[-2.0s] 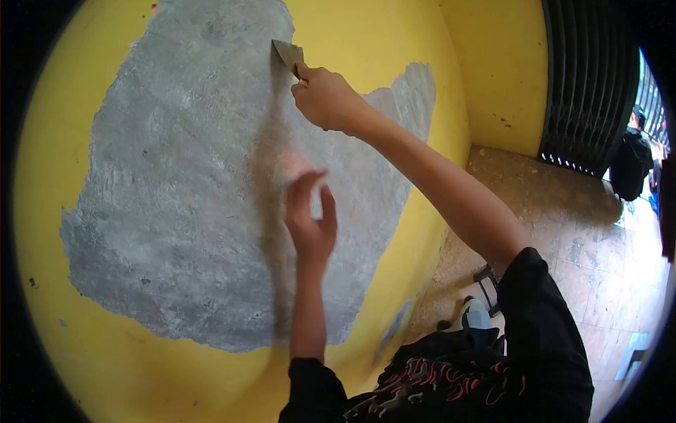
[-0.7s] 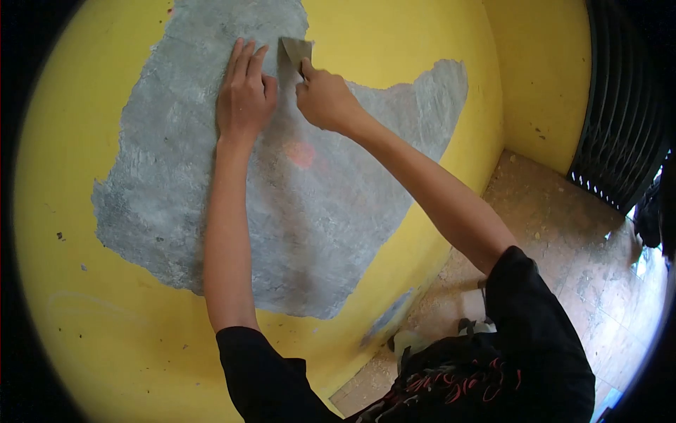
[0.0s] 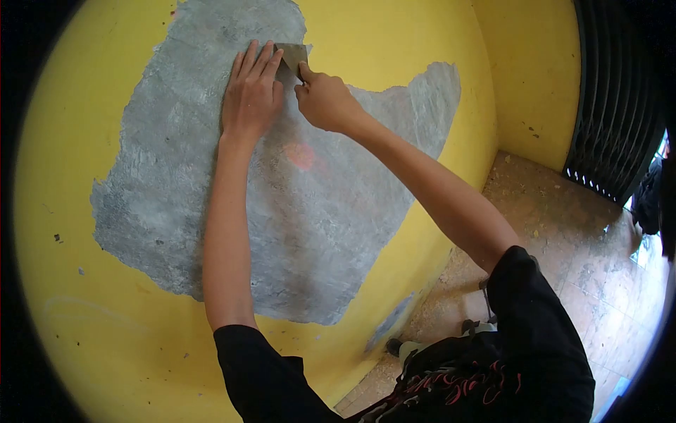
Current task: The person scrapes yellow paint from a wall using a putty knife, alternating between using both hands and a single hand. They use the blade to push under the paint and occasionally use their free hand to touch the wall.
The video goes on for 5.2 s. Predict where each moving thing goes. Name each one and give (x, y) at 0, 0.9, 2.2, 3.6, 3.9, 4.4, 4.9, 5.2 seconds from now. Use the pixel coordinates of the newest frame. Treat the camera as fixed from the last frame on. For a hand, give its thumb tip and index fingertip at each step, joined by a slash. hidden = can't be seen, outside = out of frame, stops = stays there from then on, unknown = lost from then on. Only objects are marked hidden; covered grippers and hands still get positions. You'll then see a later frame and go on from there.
right hand: (298, 87)/(303, 75) (312, 94)/(307, 66) (317, 95)/(303, 59) (323, 76)/(307, 45) (317, 84)/(309, 53) (322, 94)/(312, 60) (323, 94)/(313, 57) (323, 87)/(313, 54)

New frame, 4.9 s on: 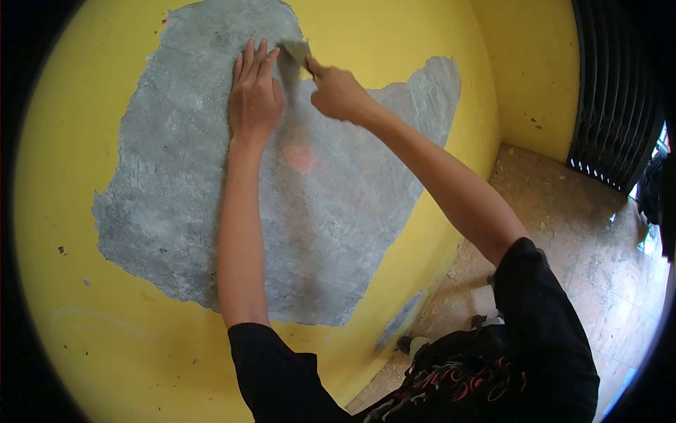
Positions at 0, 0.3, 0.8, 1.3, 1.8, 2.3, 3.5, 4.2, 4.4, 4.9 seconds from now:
putty knife with wooden handle: (302, 56) (298, 60) (301, 54) (309, 47) (513, 292) hidden (295, 111) (287, 97) (296, 87) (296, 98)
right hand: (321, 94)/(308, 58) (320, 87)/(309, 54) (321, 90)/(309, 61) (329, 85)/(320, 53) (512, 304)/(514, 293) (532, 350)/(533, 351) (285, 144)/(302, 117) (274, 136)/(285, 128) (279, 123)/(303, 98) (299, 136)/(305, 104)

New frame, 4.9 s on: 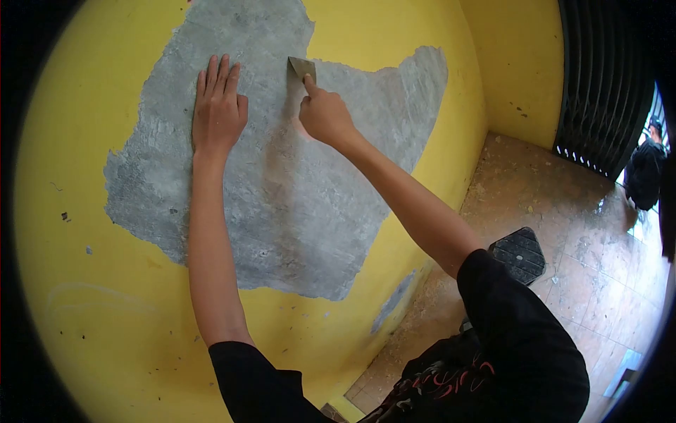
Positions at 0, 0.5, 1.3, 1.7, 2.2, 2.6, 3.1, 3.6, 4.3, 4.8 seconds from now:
putty knife with wooden handle: (304, 73) (303, 74) (302, 73) (303, 72) (301, 71) (299, 68) (300, 67) (311, 67) (464, 185) (461, 190)
right hand: (307, 105)/(311, 79) (304, 98)/(308, 77) (299, 95)/(306, 75) (304, 99)/(307, 75) (298, 106)/(303, 82) (298, 90)/(299, 71) (297, 91)/(300, 69) (310, 92)/(311, 76) (466, 194)/(460, 178) (544, 361)/(545, 361)

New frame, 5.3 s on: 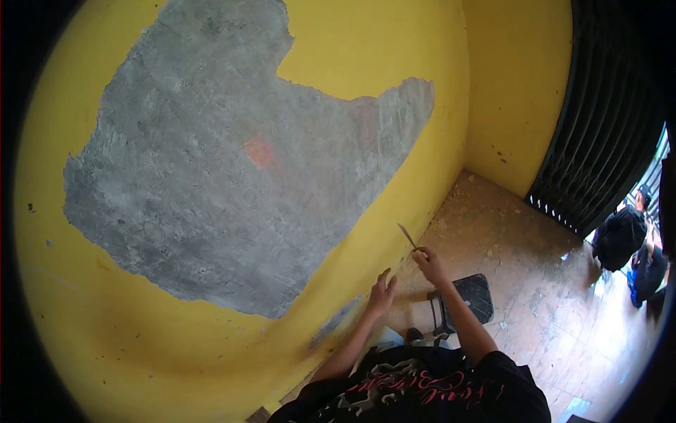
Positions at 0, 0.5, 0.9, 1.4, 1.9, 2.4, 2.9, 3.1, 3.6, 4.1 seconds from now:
putty knife with wooden handle: (411, 240) (377, 231) (354, 213) (346, 163) (339, 130) (338, 123) (335, 129) stops
left hand: (396, 278)/(389, 268) (377, 245)/(383, 239) (349, 220)/(356, 220) (344, 185)/(353, 180) (348, 163)/(335, 145) (352, 151)/(343, 139) (357, 153)/(356, 141) stops
right hand: (414, 256)/(415, 255) (382, 249)/(382, 243) (356, 236)/(352, 242) (358, 173)/(348, 192) (354, 142)/(343, 163) (353, 136)/(343, 155) stops

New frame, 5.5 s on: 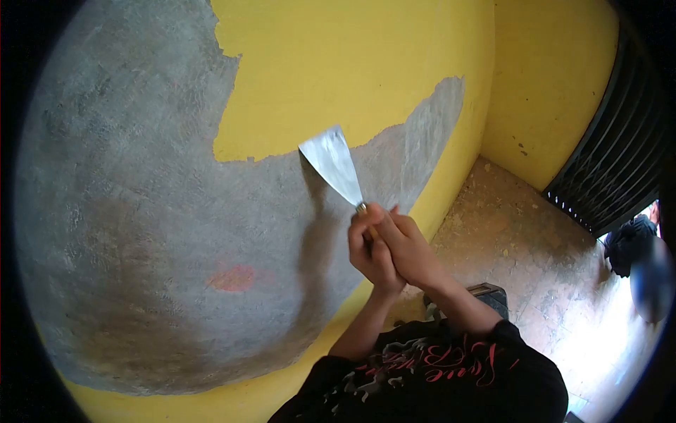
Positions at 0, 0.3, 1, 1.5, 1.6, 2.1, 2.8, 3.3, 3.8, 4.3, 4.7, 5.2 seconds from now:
putty knife with wooden handle: (343, 182) (342, 197) (341, 196) (341, 206) (339, 205) (335, 197) (332, 201) (324, 188) (326, 198) (325, 195) (318, 191) (315, 198)
left hand: (378, 235)/(373, 213) (377, 250)/(371, 229) (373, 248)/(364, 226) (354, 229)/(376, 216) (356, 222)/(379, 223) (349, 209)/(372, 223) (347, 212)/(368, 223) (344, 207)/(362, 219) (341, 215)/(359, 196) (331, 207)/(344, 182) (322, 202)/(341, 180) (328, 214)/(343, 191)
right hand: (372, 222)/(368, 247) (374, 227)/(364, 245) (372, 227)/(365, 251) (369, 235)/(361, 245) (368, 235)/(360, 240) (367, 225)/(361, 222) (364, 225)/(357, 220) (367, 225)/(358, 223) (366, 230)/(357, 234) (363, 228)/(360, 234) (361, 225)/(357, 231) (359, 221)/(359, 229)

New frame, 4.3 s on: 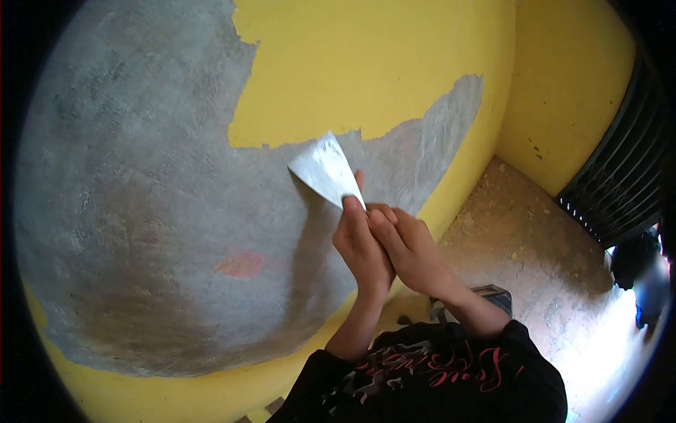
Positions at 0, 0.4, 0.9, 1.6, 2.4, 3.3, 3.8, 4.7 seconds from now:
putty knife with wooden handle: (339, 186) (333, 182) (330, 189) (320, 195) (324, 193) (316, 198) (318, 201) (296, 180)
left hand: (345, 198)/(360, 174) (336, 193)/(356, 172) (342, 206)/(358, 183) (328, 206)/(352, 182) (332, 199)/(354, 181) (325, 205)/(353, 185) (322, 205)/(352, 184) (303, 196)/(341, 174)
right hand: (376, 222)/(373, 227) (374, 219)/(370, 225) (372, 214)/(371, 222) (365, 226)/(364, 237) (364, 218)/(358, 228) (364, 222)/(359, 226) (363, 224)/(354, 226) (345, 213)/(342, 219)

